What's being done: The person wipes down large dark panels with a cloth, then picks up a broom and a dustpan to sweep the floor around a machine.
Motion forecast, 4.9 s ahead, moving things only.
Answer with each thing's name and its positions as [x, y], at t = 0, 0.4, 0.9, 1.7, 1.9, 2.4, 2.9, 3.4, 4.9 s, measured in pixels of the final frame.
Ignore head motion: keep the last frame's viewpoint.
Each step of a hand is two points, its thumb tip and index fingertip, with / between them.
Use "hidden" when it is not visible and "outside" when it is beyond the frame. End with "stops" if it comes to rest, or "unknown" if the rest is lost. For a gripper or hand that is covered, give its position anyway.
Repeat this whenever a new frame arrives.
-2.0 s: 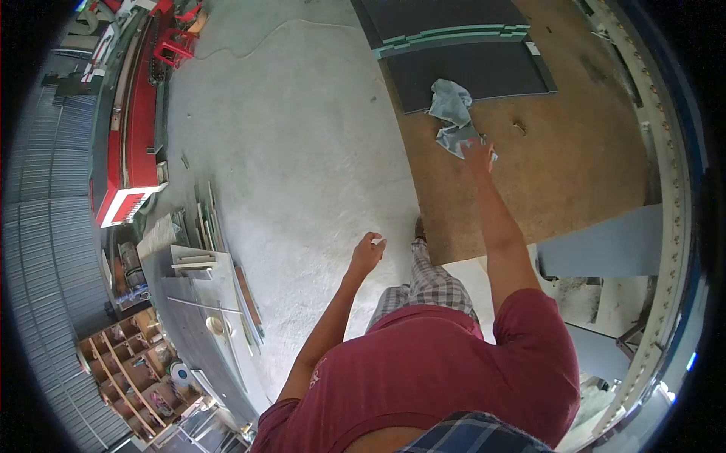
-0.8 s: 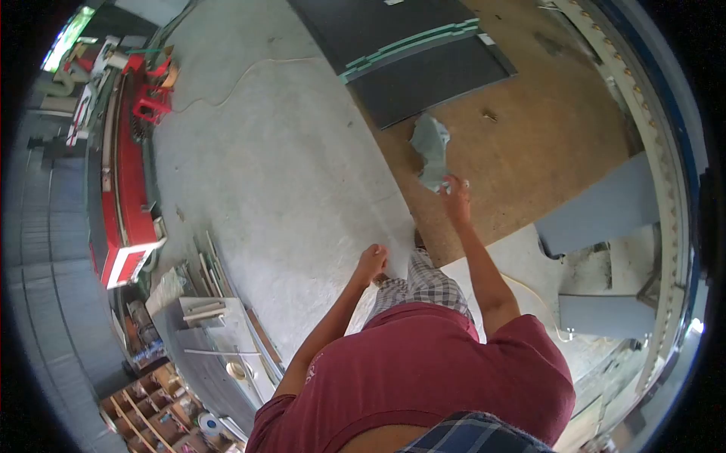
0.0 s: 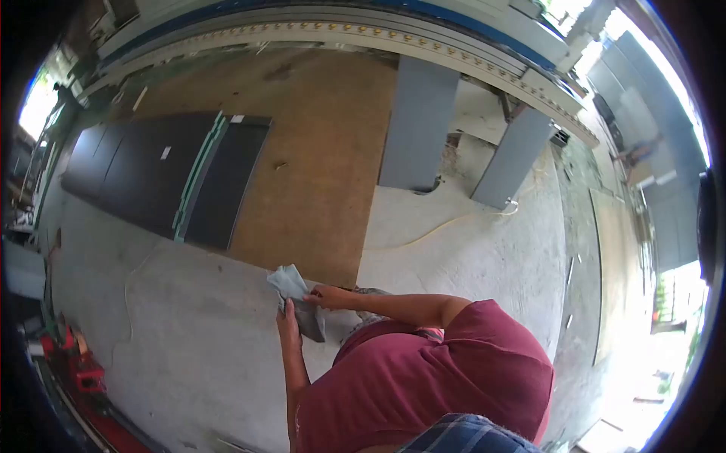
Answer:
light blue-grey cloth: [296, 299] [340, 303] [352, 272] [326, 366] [325, 364] [341, 382] [322, 373] [218, 450] [91, 424]
left hand: [285, 300]/[292, 298] [300, 298]/[303, 298] [285, 293]/[286, 294] [288, 297]/[307, 284] [279, 310]/[290, 288] [303, 328]/[306, 308] [264, 333]/[270, 317] [214, 391]/[216, 379] [139, 407]/[142, 399]
right hand: [306, 300]/[314, 300] [312, 278]/[316, 283] [322, 242]/[320, 243] [302, 311]/[300, 289] [298, 299]/[294, 278] [305, 287]/[308, 283] [285, 335]/[270, 339] [268, 378]/[264, 366] [123, 395]/[132, 396]

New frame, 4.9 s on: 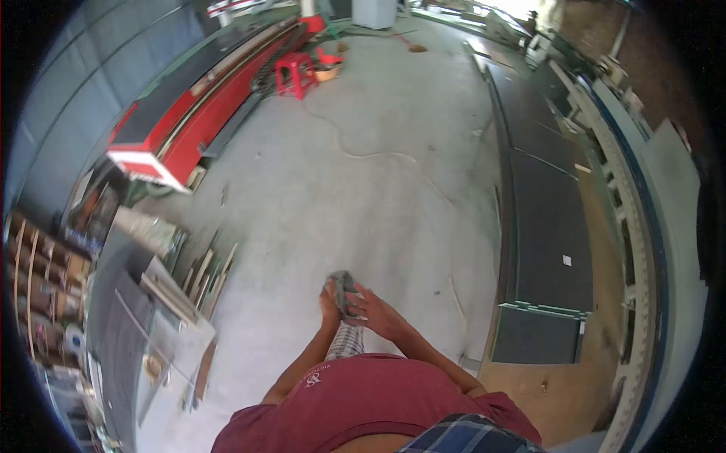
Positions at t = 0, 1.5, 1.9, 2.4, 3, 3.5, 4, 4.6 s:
light blue-grey cloth: [344, 293] [490, 188] [490, 189] [477, 171] [484, 183] [554, 260] [560, 193] [543, 174]
left hand: [333, 281]/[341, 279] [490, 183]/[489, 188] [494, 182]/[491, 186] [483, 160]/[479, 170] [482, 159]/[479, 168] [510, 154]/[505, 160] [487, 153]/[482, 157] [499, 152]/[494, 154]
right hand: [370, 292]/[357, 286] [498, 184]/[492, 184] [499, 186]/[493, 188] [487, 167]/[479, 173] [489, 182]/[492, 196] [549, 254]/[551, 263] [558, 201]/[564, 202] [538, 178]/[542, 179]

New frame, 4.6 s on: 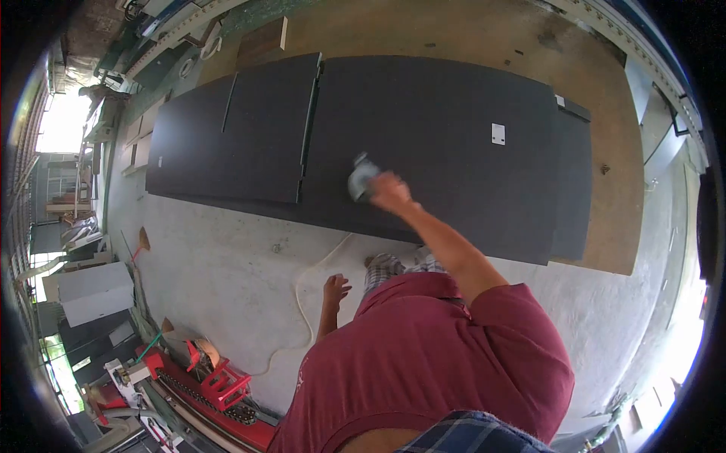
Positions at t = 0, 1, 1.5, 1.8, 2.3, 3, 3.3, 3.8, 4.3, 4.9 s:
light blue-grey cloth: [363, 178] [335, 218] [546, 117] [420, 87] [445, 98] [428, 53] [350, 66] [335, 184] [421, 197] [305, 195]
left hand: [340, 275]/[342, 275] [352, 278]/[353, 278] [348, 297]/[349, 299] [352, 275]/[353, 278] [352, 282]/[354, 284] [350, 306]/[351, 310] [360, 315]/[362, 319] [328, 275]/[326, 275] [306, 231]/[306, 233] [257, 295]/[262, 295]
right hand: [377, 196]/[375, 182] [353, 212]/[345, 205] [543, 115]/[554, 120] [424, 99]/[432, 97] [459, 115]/[463, 108] [436, 59]/[436, 55] [359, 72]/[353, 66] [351, 194]/[340, 190] [420, 222]/[421, 207] [316, 217]/[311, 203]

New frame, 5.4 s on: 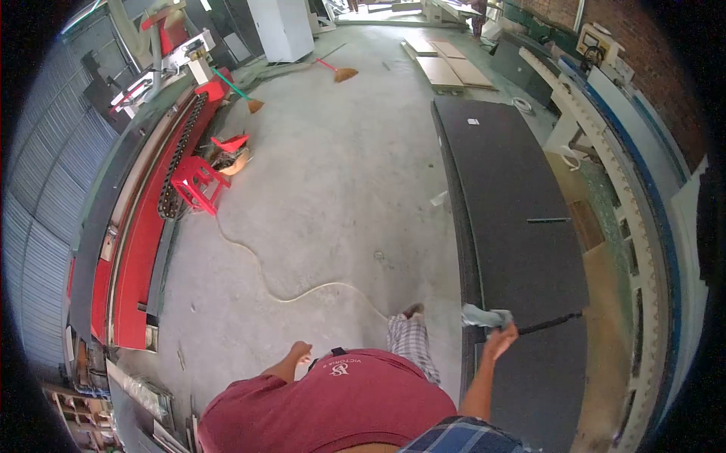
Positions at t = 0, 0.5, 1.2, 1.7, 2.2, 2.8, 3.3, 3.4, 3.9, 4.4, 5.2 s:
light blue-grey cloth: [487, 317] [497, 283] [536, 269] [495, 217] [540, 256] [499, 186] [542, 247] [572, 270] [571, 302] [577, 237] [487, 197]
left hand: [312, 348]/[310, 353] [358, 266]/[355, 272] [401, 223]/[393, 226] [427, 210]/[421, 214] [392, 208]/[385, 213] [420, 209]/[415, 213] [401, 216]/[395, 220] [408, 210]/[402, 215] [426, 204]/[420, 207] [412, 214]/[405, 218] [424, 203]/[419, 205]
right hand: [500, 331]/[511, 322] [501, 304]/[510, 300] [540, 287]/[548, 287] [483, 233]/[491, 229] [545, 275]/[553, 273] [493, 204]/[497, 199] [552, 263]/[560, 264] [565, 280]/[571, 285] [565, 290]/[571, 297] [568, 238]/[571, 237] [485, 215]/[486, 207]

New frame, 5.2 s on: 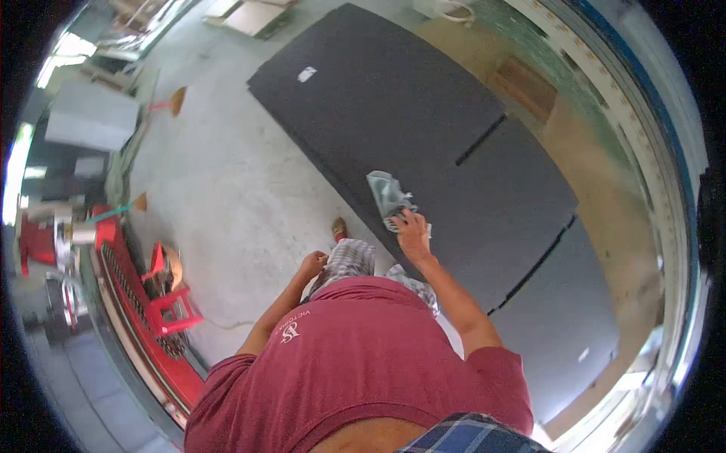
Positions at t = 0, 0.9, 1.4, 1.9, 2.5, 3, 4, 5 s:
light blue-grey cloth: [392, 200] [365, 147] [379, 157] [310, 109] [468, 147] [367, 64] [489, 95] [355, 50]
left hand: [328, 256]/[326, 257] [299, 177]/[293, 158] [379, 187]/[387, 158] [316, 121]/[305, 107] [448, 161]/[458, 146] [367, 78]/[363, 65] [484, 104]/[492, 93] [352, 59]/[346, 52]
right hand: [404, 230]/[399, 217] [364, 172]/[383, 161] [447, 206]/[466, 210] unknown

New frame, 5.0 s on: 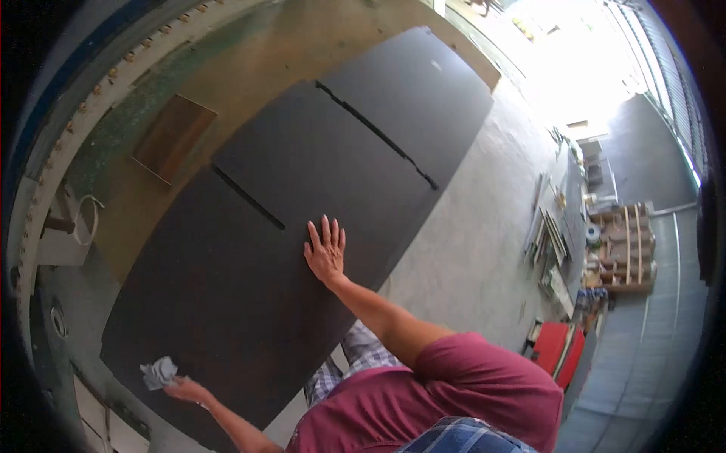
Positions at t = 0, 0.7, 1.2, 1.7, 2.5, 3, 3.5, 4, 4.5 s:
light blue-grey cloth: [160, 373] [173, 335] [152, 344] [130, 367] [197, 418] outside [269, 401] [274, 430] [331, 387]
left hand: [172, 375]/[164, 381] [197, 339]/[180, 340] [175, 342]/[160, 343] [142, 352]/[131, 354] [202, 411]/[195, 411] outside [289, 394]/[284, 393] [280, 420]/[271, 421] [321, 385]/[312, 372]

